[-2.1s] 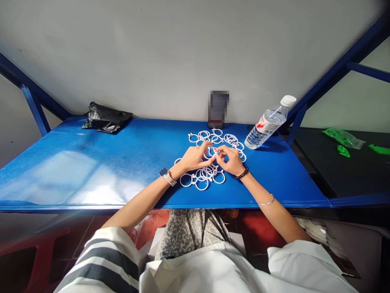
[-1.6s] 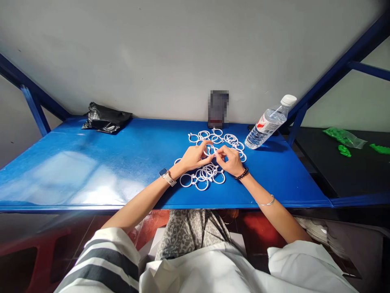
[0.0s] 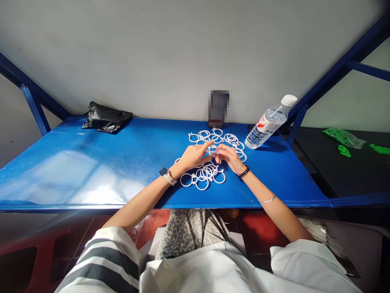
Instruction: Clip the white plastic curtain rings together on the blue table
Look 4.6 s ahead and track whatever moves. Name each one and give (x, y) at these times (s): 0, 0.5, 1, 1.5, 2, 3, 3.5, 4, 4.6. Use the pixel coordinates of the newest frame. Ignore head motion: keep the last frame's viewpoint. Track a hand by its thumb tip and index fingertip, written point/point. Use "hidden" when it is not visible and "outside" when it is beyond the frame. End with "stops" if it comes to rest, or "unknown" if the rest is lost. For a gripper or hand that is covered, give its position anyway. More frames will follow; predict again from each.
left hand: (214, 155)/(213, 143) (214, 154)/(211, 141) (215, 156)/(209, 145) (216, 156)/(209, 147) (217, 158)/(208, 150) (216, 157)/(210, 149) (216, 157)/(210, 146) (217, 158)/(213, 146) (217, 153)/(215, 149)

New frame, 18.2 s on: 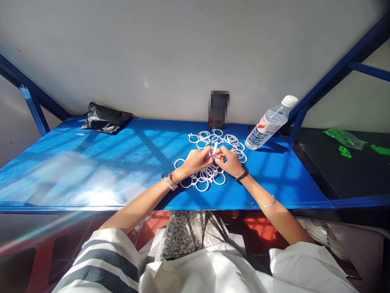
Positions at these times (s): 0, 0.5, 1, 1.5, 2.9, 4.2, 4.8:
white plastic curtain ring: (214, 149) (215, 149) (214, 148) (213, 149) (207, 151) (208, 154) (209, 154)
left hand: (211, 158)/(210, 157) (211, 157)/(209, 158) (212, 155)/(214, 152) (215, 154)/(215, 153) (218, 153)/(214, 151) (217, 158)/(212, 152) (217, 159)/(212, 153)

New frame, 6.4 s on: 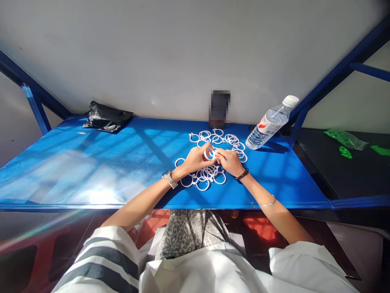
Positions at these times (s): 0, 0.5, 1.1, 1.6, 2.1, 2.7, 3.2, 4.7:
white plastic curtain ring: (210, 154) (209, 153) (209, 150) (216, 143) (218, 144) (216, 147) (214, 145) (217, 152)
left hand: (217, 159)/(213, 153) (216, 157)/(213, 150) (218, 155)/(215, 145) (215, 149)/(214, 149) (215, 150)/(216, 151) (218, 154)/(212, 158) (216, 150)/(217, 153) (218, 157)/(211, 155)
right hand: (215, 153)/(212, 155) (217, 151)/(213, 157) (217, 149)/(217, 156) (214, 150)/(214, 153) (212, 152)/(218, 154) (214, 155)/(219, 156) (214, 154)/(216, 155) (220, 149)/(222, 155)

